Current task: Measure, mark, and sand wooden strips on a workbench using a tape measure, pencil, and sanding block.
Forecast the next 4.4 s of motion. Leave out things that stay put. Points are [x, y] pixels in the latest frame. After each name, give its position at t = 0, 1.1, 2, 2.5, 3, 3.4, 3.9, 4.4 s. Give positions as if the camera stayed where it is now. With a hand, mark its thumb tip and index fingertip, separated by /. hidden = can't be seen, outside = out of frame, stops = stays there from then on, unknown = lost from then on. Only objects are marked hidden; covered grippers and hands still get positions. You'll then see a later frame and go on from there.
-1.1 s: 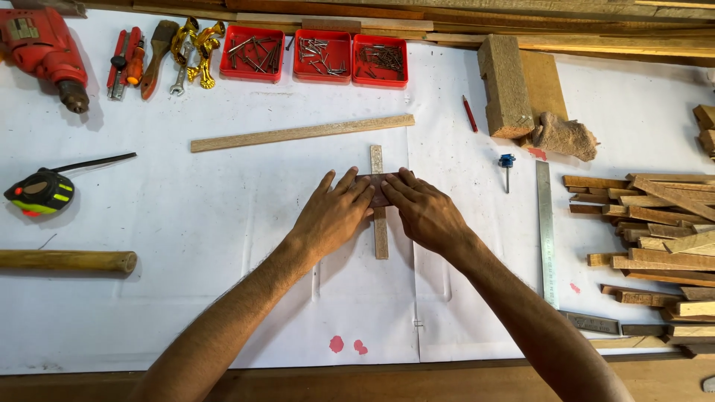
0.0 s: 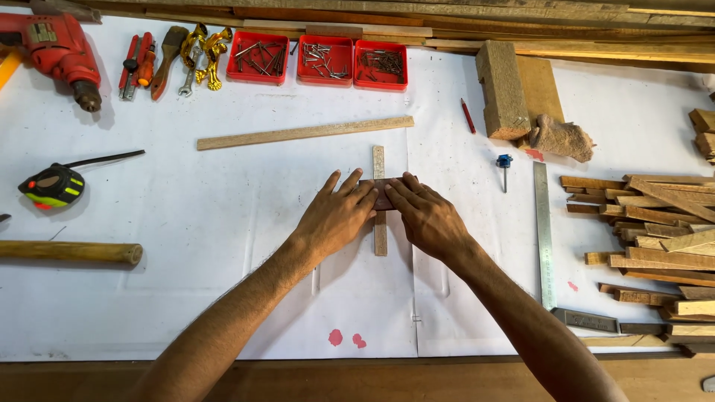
folded sandpaper piece: [383, 194] [385, 199] [386, 189] [387, 205] [388, 186] [390, 136] [388, 176] [373, 192]
left hand: [373, 216]/[370, 191] [375, 219]/[372, 196] [377, 207]/[374, 184] [377, 228]/[374, 205] [378, 204]/[374, 185] [391, 146]/[383, 118] [356, 156]/[369, 151] [344, 155]/[356, 167]
right hand: [404, 205]/[389, 187] [406, 211]/[391, 192] [406, 201]/[392, 181] [409, 218]/[394, 198] [398, 202]/[391, 182] [411, 154]/[395, 128] [426, 154]/[400, 168] [404, 208]/[385, 207]

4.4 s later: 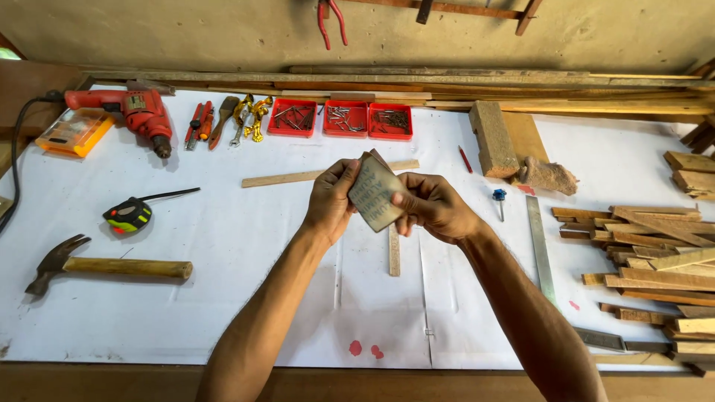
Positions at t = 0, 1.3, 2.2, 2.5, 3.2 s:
folded sandpaper piece: [377, 192] [463, 186] stops
left hand: [355, 163]/[364, 172] [457, 183]/[449, 161] [376, 176]/[367, 165] [337, 175]/[328, 167] [291, 168]/[292, 161]
right hand: [398, 194]/[385, 199] [479, 195]/[488, 184] [404, 201]/[412, 203] [372, 195]/[382, 191] [361, 171]/[358, 165]

